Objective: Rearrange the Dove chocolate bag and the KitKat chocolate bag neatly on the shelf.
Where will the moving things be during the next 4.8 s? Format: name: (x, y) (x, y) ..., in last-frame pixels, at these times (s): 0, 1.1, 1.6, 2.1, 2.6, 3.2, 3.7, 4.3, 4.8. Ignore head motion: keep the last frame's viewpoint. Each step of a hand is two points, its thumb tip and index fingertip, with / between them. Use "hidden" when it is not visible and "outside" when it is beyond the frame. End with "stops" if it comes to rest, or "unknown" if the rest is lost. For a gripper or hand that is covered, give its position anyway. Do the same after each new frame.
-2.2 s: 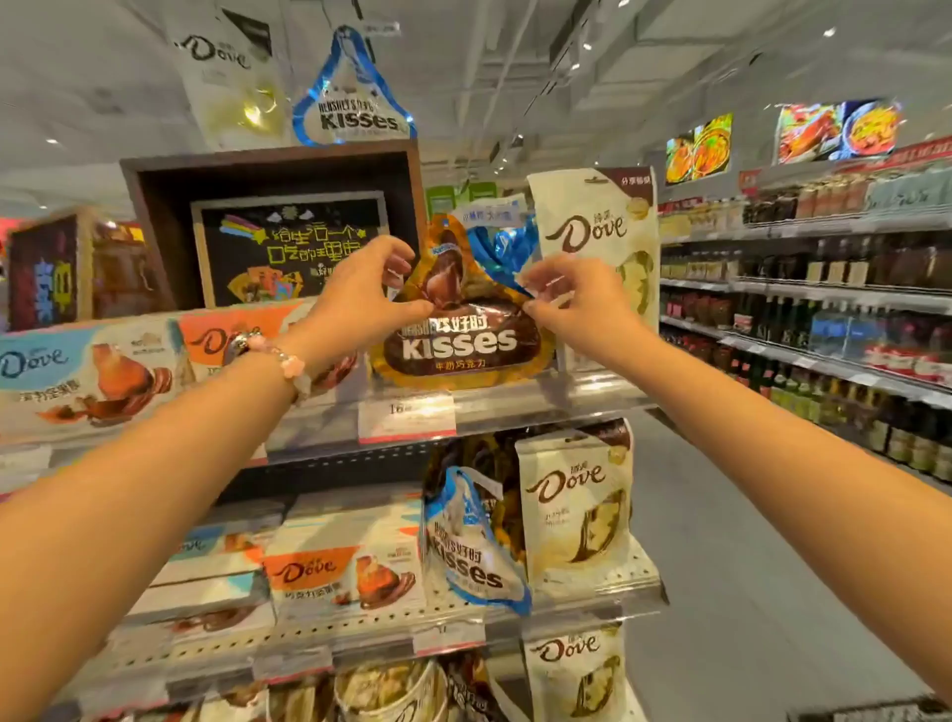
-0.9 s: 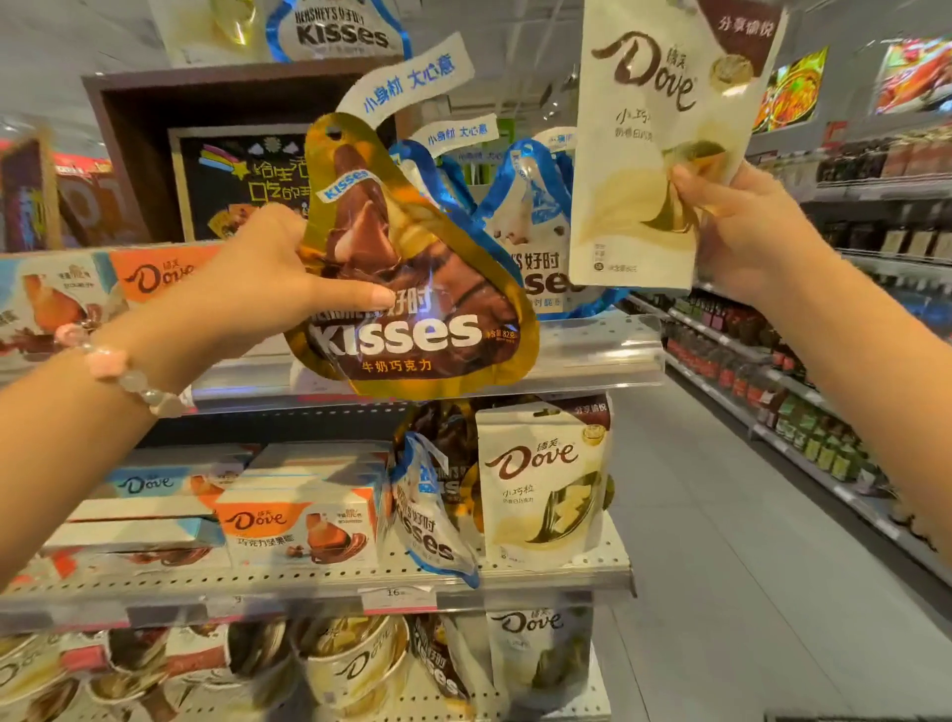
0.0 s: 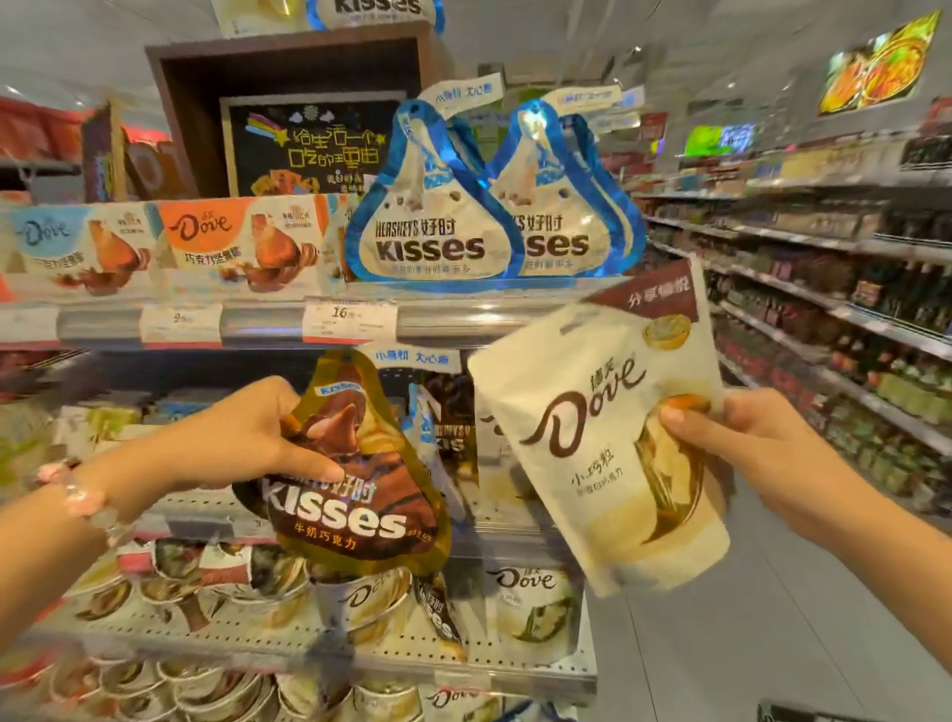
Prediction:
brown and gold Hershey's Kisses bag: (351, 476) (212, 467) (275, 459) (393, 450) (418, 458) hidden hidden (374, 455) (374, 455)
white Dove chocolate bag: (613, 429) (378, 481) (472, 473) (616, 492) (651, 496) (514, 452) (587, 377) (604, 378) (604, 389)
blue Hershey's Kisses bag: (436, 454) (436, 454) (436, 454) (436, 454) (436, 454) (431, 495) (384, 424) (358, 159) (391, 207)
left hand: (347, 484)/(326, 480) (229, 465)/(206, 469) (280, 464)/(272, 452) (389, 444)/(372, 462) (422, 459)/(408, 419) (443, 462)/(460, 448) (344, 396)/(329, 406) (309, 146)/(302, 143) (346, 186)/(348, 186)
right hand: (668, 419)/(652, 437) (420, 478)/(405, 482) (494, 478)/(493, 489) (636, 500)/(628, 513) (666, 511)/(663, 514) (555, 443)/(532, 439) (636, 383)/(614, 389) (649, 414)/(626, 404) (660, 433)/(629, 411)

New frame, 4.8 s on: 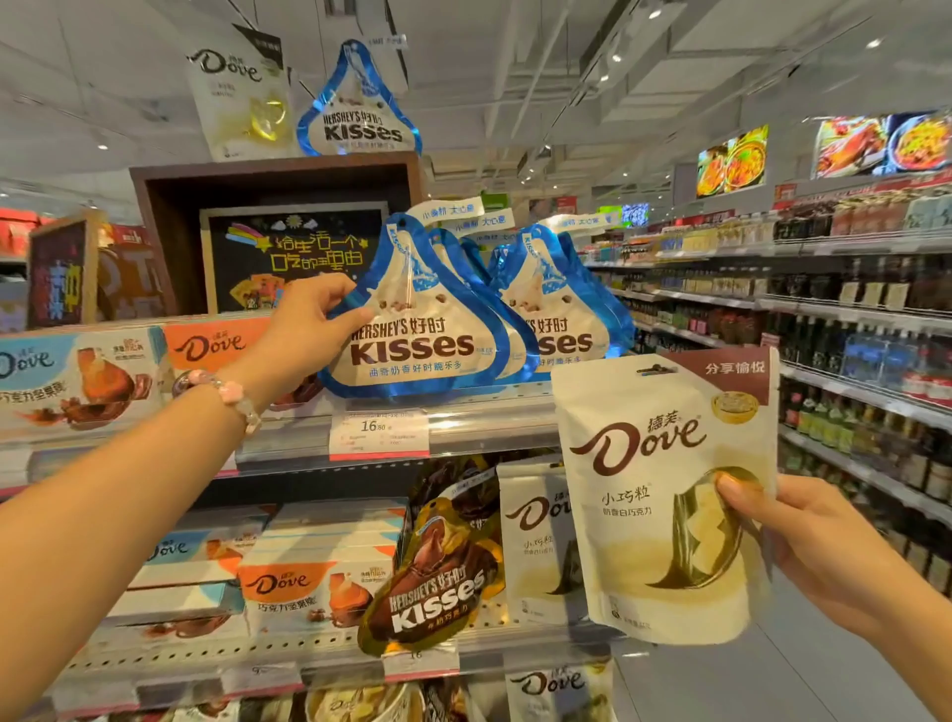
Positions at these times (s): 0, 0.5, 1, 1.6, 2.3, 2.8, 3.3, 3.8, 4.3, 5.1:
white Dove chocolate bag: (669, 491) (681, 484) (713, 494) (655, 528) (447, 636) (386, 648) (387, 675) outside outside outside
blue Hershey's Kisses bag: (414, 320) (432, 317) (545, 307) (547, 318) stops
white Dove chocolate bag: (540, 536) (540, 536) (540, 536) (540, 536) (540, 536) (560, 545) (560, 561) (500, 658) outside (375, 690)
left hand: (373, 304)/(373, 304) (389, 306)/(388, 303) (508, 298)/(502, 296) (570, 490)/(541, 456) (417, 636)/(428, 599) (359, 647)/(368, 608) (367, 677)/(375, 641) outside/(425, 721) outside outside
right hand: (756, 540)/(684, 506) (754, 520)/(692, 500) (795, 535)/(723, 513) (726, 552)/(668, 536) (604, 546)/(623, 508) (581, 555)/(584, 522) (585, 553)/(588, 526) outside/(515, 710) outside outside

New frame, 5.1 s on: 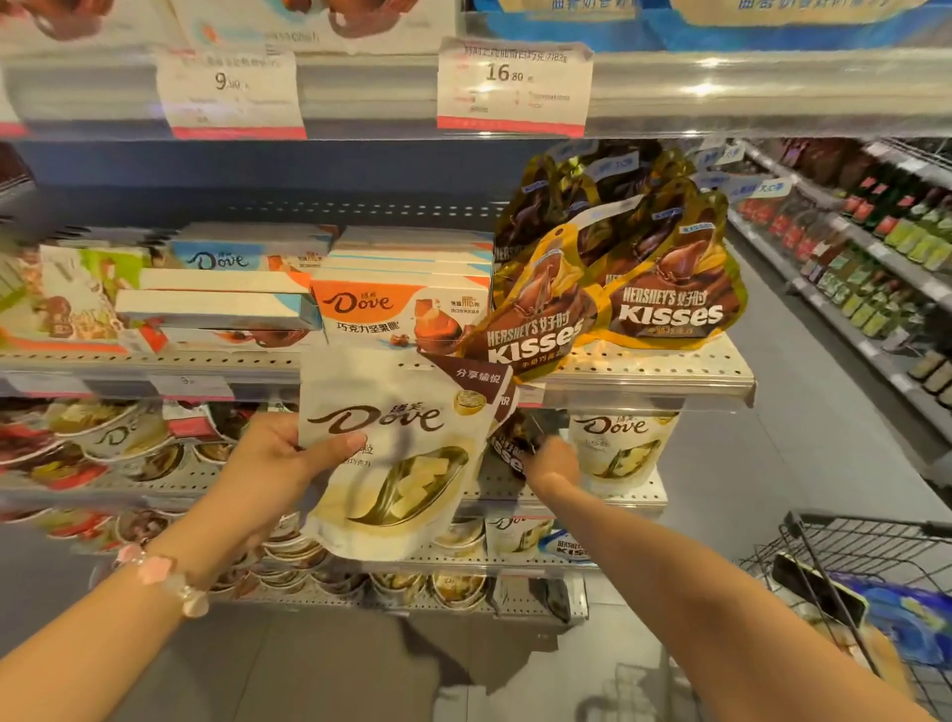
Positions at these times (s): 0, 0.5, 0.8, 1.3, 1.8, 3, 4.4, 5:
white Dove chocolate bag: (399, 450) (379, 460) (401, 462) (457, 451) (470, 463) (556, 498) (538, 446) (544, 439)
white Dove chocolate bag: (507, 402) (493, 426) (526, 440) (599, 411) (607, 419) (518, 540) (435, 504) (492, 530)
brown and gold Hershey's Kisses bag: (521, 442) (545, 464) (609, 450) (700, 303) (676, 304) (685, 307) stops
left hand: (369, 430)/(356, 459) (353, 444)/(355, 465) (376, 440)/(350, 481) (426, 431)/(420, 452) (442, 448)/(432, 472) (473, 501)/(472, 487) (392, 492)/(400, 485) (448, 514)/(454, 508)
right hand: (524, 454)/(533, 459) (571, 465)/(571, 463) (654, 437)/(648, 442) (749, 290)/(733, 290) (723, 296)/(718, 295) (589, 503)/(582, 505) (568, 461)/(568, 455) (616, 553)/(623, 545)

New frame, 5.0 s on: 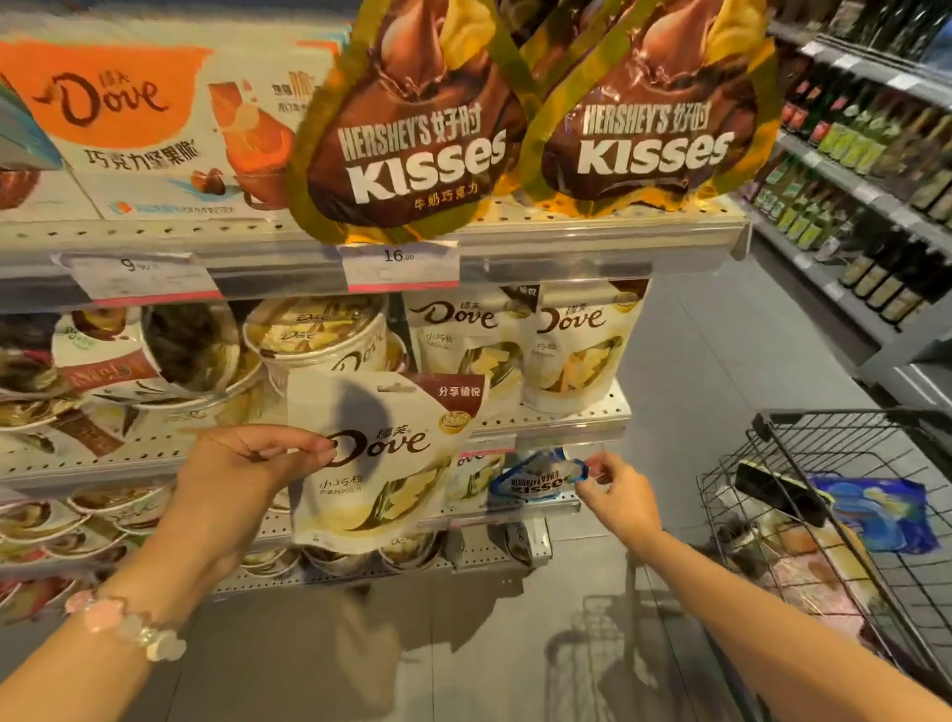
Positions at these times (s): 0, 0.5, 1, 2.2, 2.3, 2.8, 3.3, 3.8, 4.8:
white Dove chocolate bag: (379, 459) (445, 471) (482, 531) (462, 470) (468, 469) hidden hidden hidden hidden
blue Hershey's Kisses bag: (538, 476) (532, 472) (571, 490) (654, 526) (644, 523) (604, 480) (612, 290) hidden hidden
left hand: (336, 452)/(338, 440) (424, 492)/(399, 458) (449, 522)/(456, 495) (509, 472)/(508, 469) (520, 486)/(515, 480) (590, 471)/(601, 452) (551, 188)/(577, 212) unknown
right hand: (577, 481)/(583, 470) (550, 468)/(554, 454) (578, 486)/(574, 484) (694, 513)/(715, 546) (686, 508)/(701, 534) (659, 460)/(669, 483) (829, 340)/(780, 251) unknown

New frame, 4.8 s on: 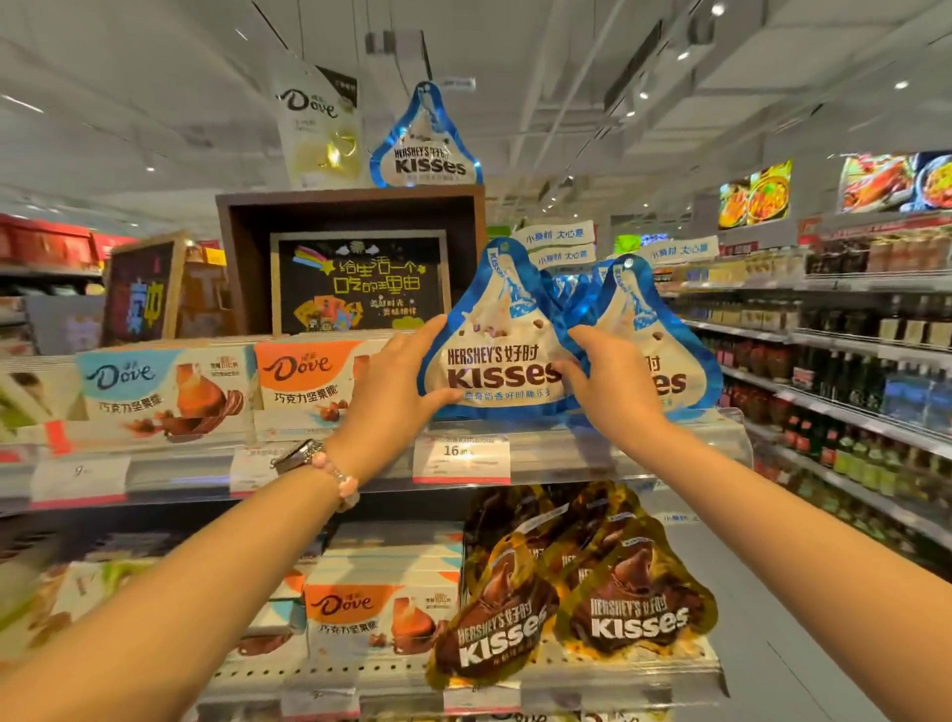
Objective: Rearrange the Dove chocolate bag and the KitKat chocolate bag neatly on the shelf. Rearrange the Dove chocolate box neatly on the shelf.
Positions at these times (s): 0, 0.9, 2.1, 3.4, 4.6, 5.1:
blue Hershey's Kisses bag: (503, 342) (509, 365) (468, 360) stops
orange and white Dove chocolate box: (320, 387) (320, 387) (341, 385) (330, 384) (160, 357) (183, 397)
blue and white Dove chocolate box: (167, 392) (167, 392) (167, 392) (157, 390) (73, 261) (91, 259)
left hand: (464, 386)/(442, 308) (458, 384)/(456, 336) (276, 366)/(293, 339) (166, 384)/(169, 353) (101, 247)/(60, 219) (114, 243)/(76, 210)
right hand: (555, 355)/(567, 361) (576, 386)/(554, 361) (375, 358)/(379, 336) (317, 356)/(342, 345) (138, 319)/(157, 311) (163, 360)/(185, 337)

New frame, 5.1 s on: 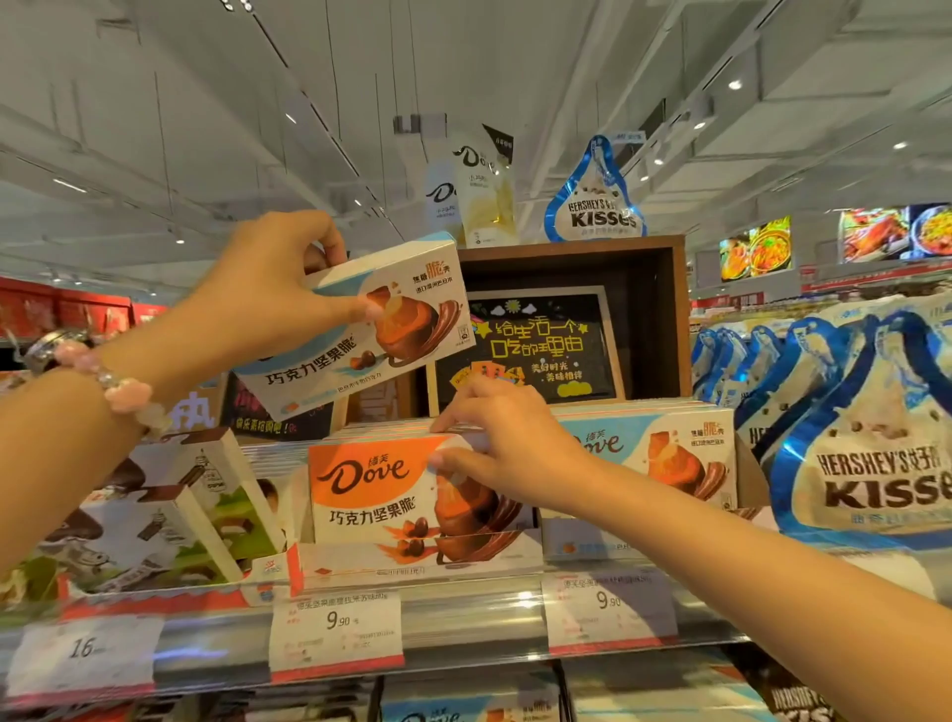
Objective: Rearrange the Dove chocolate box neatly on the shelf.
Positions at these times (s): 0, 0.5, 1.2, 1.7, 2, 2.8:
blue and white Dove chocolate box: (354, 327) (455, 341) (688, 354) (647, 443) (650, 476) (649, 479)
left hand: (386, 308)/(344, 269) (488, 319)/(452, 278) (551, 288)/(552, 335) (550, 419)/(548, 419) (551, 421)/(551, 415) (560, 339)/(560, 313)
right hand: (421, 454)/(425, 421) (542, 315)/(551, 204) (772, 303)/(743, 264) (711, 408)/(703, 375) (710, 452)/(697, 417) (670, 460)/(650, 391)

